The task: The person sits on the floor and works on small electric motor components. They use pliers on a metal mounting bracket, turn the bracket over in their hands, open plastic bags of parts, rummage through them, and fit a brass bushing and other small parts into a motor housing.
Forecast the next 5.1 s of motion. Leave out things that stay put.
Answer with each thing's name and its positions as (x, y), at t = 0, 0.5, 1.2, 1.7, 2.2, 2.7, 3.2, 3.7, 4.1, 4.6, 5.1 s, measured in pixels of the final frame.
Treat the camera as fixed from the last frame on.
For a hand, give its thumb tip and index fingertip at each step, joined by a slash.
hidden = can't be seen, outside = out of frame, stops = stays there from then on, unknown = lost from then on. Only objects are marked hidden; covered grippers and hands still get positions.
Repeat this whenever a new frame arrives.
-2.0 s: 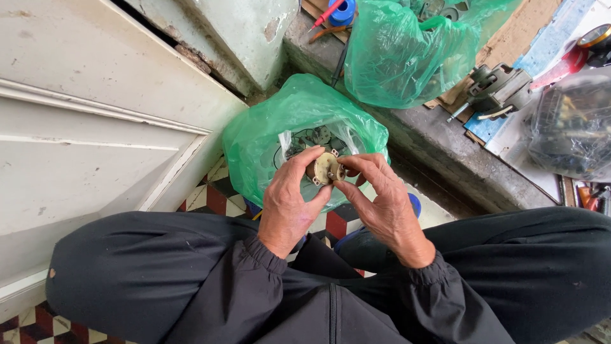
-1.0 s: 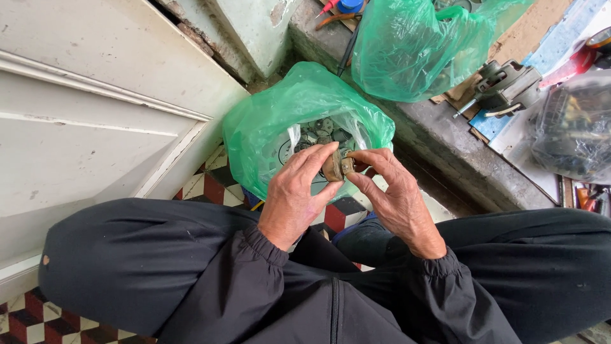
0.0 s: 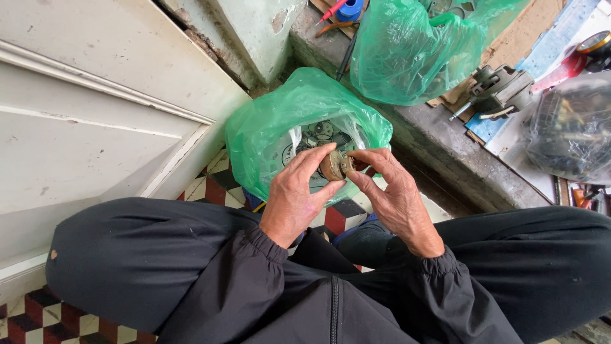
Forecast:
small round brass-coloured motor with wires: (334, 166) (212, 35) hidden outside outside outside outside outside hidden outside (547, 65)
left hand: (344, 184)/(335, 142) (201, 88)/(246, 26) outside outside outside outside outside (593, 5)/outside outside (203, 46)/outside (296, 164)/(214, 133)
right hand: (349, 175)/(350, 153) (404, 140)/(384, 108) outside outside outside (532, 44)/(516, 40) (519, 66)/(513, 25) (562, 42)/outside unknown

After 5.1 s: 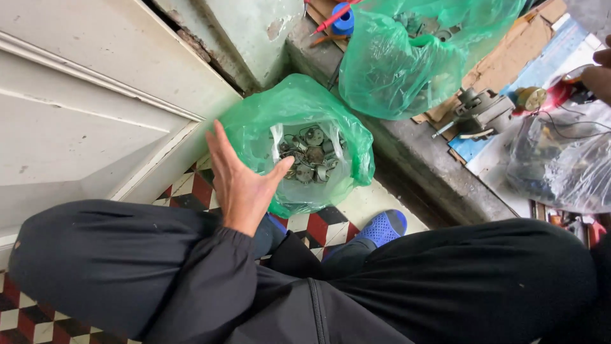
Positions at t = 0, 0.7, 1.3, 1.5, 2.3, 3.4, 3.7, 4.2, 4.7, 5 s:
green plastic bag of small motors with clear liner: (298, 143) (317, 140) (316, 141) (312, 140) (306, 139) (303, 145) (301, 145) (299, 151) (296, 145) (295, 145)
grey metal gearbox housing with white shaft: hidden hidden hidden hidden hidden hidden hidden (318, 175) (299, 165) (314, 160)
left hand: (290, 163)/(217, 126) (261, 162)/(241, 123) (284, 162)/(266, 130) (275, 157)/(258, 126) (243, 153)/(232, 120) (239, 156)/(230, 129) (240, 166)/(227, 134) (237, 183)/(229, 146) (240, 165)/(225, 128) (290, 152)/(293, 131)

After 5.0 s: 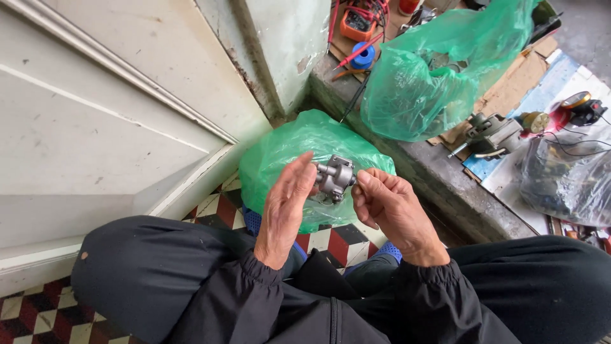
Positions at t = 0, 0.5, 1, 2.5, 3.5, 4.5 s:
left hand: (318, 170)/(315, 151) (342, 177)/(332, 166) (349, 179)/(335, 167) (323, 163)/(332, 174) (337, 176)/(331, 165) (331, 171)/(330, 163)
right hand: (363, 172)/(361, 190) (371, 169)/(360, 176) (369, 169)/(365, 157) (358, 168)/(360, 161) (365, 167)/(361, 173) (363, 169)/(361, 167)

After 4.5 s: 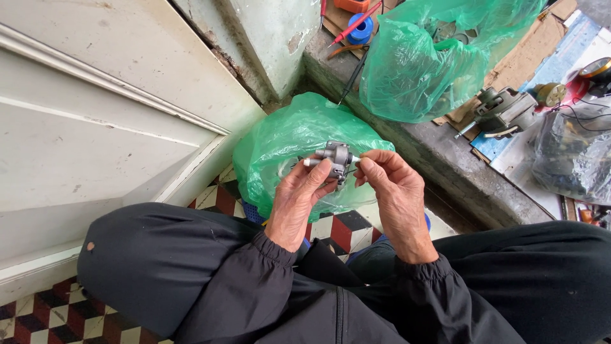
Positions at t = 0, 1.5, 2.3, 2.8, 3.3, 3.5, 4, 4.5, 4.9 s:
grey metal gearbox housing with white shaft: (335, 160) (350, 156) (352, 155) (345, 161) (329, 154) (330, 153) (327, 152) (329, 152) (326, 159)
left hand: (330, 162)/(329, 153) (324, 164)/(330, 157) (322, 168)/(322, 165) (322, 156)/(336, 167) (325, 160)/(330, 153) (330, 167)/(330, 153) (329, 163)/(325, 145) (319, 164)/(327, 145) (320, 175)/(325, 136)
right hand: (363, 159)/(362, 156) (350, 166)/(348, 156) (350, 166)/(350, 154) (334, 182)/(350, 147) (343, 179)/(349, 165) (349, 171)/(346, 178) (342, 175)/(344, 176) (336, 178)/(341, 171) (342, 176)/(335, 186)

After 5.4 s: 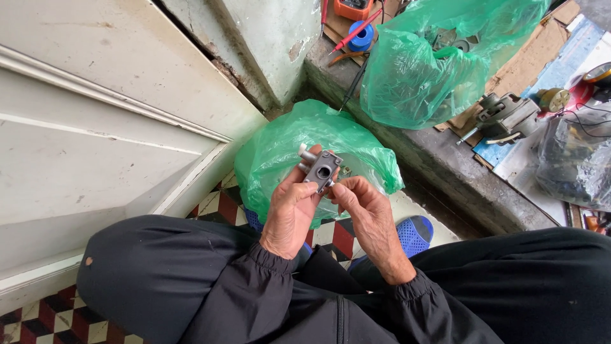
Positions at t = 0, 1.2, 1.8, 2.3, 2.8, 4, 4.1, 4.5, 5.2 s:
left hand: (316, 186)/(319, 147) (335, 177)/(318, 149) (333, 179)/(319, 155) (335, 185)/(321, 164) (331, 187)/(317, 165) (334, 190)/(317, 164) (334, 191)/(318, 165) stops
right hand: (338, 186)/(330, 196) (345, 168)/(339, 169) (351, 170)/(343, 171) (357, 176)/(351, 177) (358, 176)/(352, 177) (356, 175)/(350, 184) (357, 176)/(350, 185) (358, 173)/(352, 200) (358, 175)/(354, 205)

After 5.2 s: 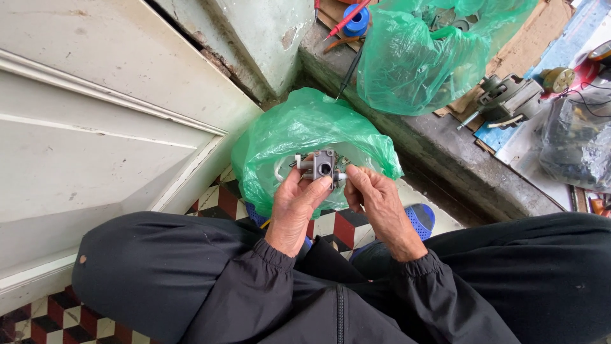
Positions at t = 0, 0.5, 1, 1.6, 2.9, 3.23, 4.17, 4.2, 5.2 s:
grey metal gearbox housing with white shaft: (323, 166) (333, 168) (334, 169) (336, 168) (324, 168) (324, 170) (332, 175) stops
left hand: (329, 181)/(317, 156) (337, 183)/(325, 152) (317, 169)/(316, 152) (311, 170)/(316, 165) (326, 175)/(324, 162) (329, 179)/(317, 156) (339, 189)/(325, 161) stops
right hand: (352, 165)/(350, 196) (340, 175)/(334, 164) (342, 179)/(344, 161) (344, 176)/(346, 159) (349, 170)/(343, 161) (354, 169)/(348, 172) (356, 168)/(361, 204) stops

